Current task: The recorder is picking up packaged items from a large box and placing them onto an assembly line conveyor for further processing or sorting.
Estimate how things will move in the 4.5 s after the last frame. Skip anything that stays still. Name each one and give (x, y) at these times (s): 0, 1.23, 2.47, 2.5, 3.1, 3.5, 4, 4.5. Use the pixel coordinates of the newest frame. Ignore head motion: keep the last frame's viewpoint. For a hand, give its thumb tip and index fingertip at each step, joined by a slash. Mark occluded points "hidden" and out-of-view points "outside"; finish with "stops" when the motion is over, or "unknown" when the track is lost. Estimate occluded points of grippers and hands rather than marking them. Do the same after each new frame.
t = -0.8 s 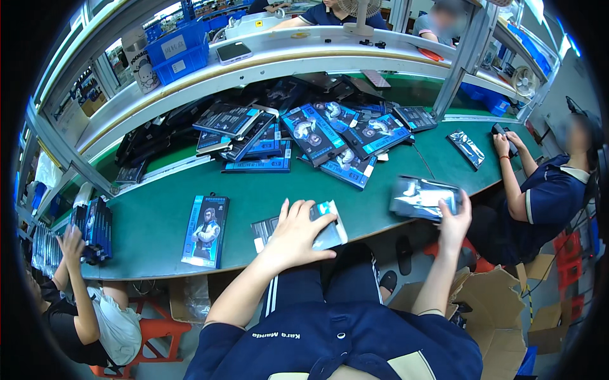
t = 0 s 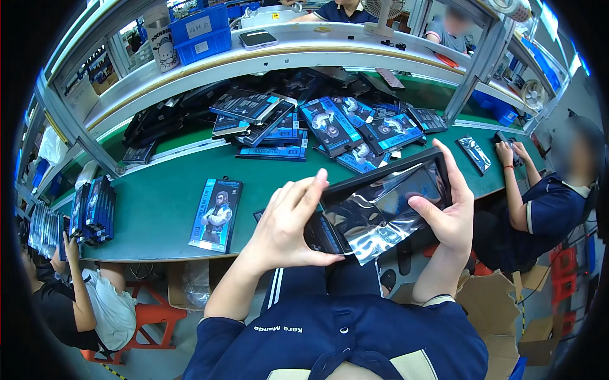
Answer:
blue and black retail box: (319, 231) (320, 208) (209, 216) stops
blue and black retail box: (363, 158) (363, 158) (314, 197) (316, 200) (340, 195) (329, 216) (300, 206) (323, 191)
black plastic tray with foil pouch: (474, 154) (474, 154) (457, 169) (457, 176) (397, 188) (392, 175) (385, 174) hidden
left hand: (335, 254)/(325, 167) (307, 236)/(302, 190) (285, 199)/(291, 175) (294, 202)/(297, 175) (351, 233)/(336, 162) (350, 248)/(333, 161) (343, 231)/(327, 156) (356, 216)/(302, 176)
right hand: (408, 198)/(431, 141) (328, 193)/(341, 176) (466, 173)/(473, 177) (467, 177)/(478, 182) (412, 185)/(410, 181) (424, 175)/(436, 155) (404, 169)/(423, 132) (348, 198)/(343, 182)

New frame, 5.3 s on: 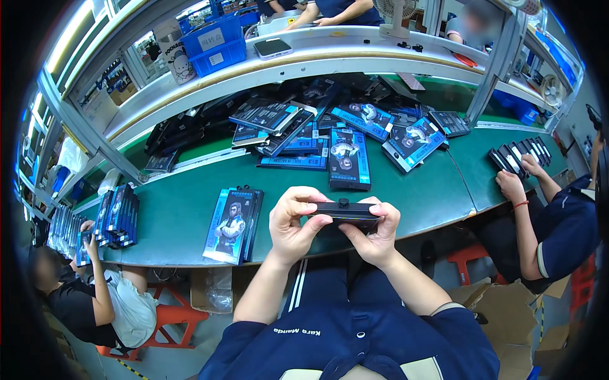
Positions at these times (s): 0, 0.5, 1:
blue and black retail box: (344, 213) (341, 207) (232, 211)
left hand: (330, 219)/(312, 207) (331, 211)/(311, 188) (261, 230)/(224, 190)
right hand: (338, 228)/(368, 209) (347, 209)/(366, 199) (325, 210)/(327, 197)

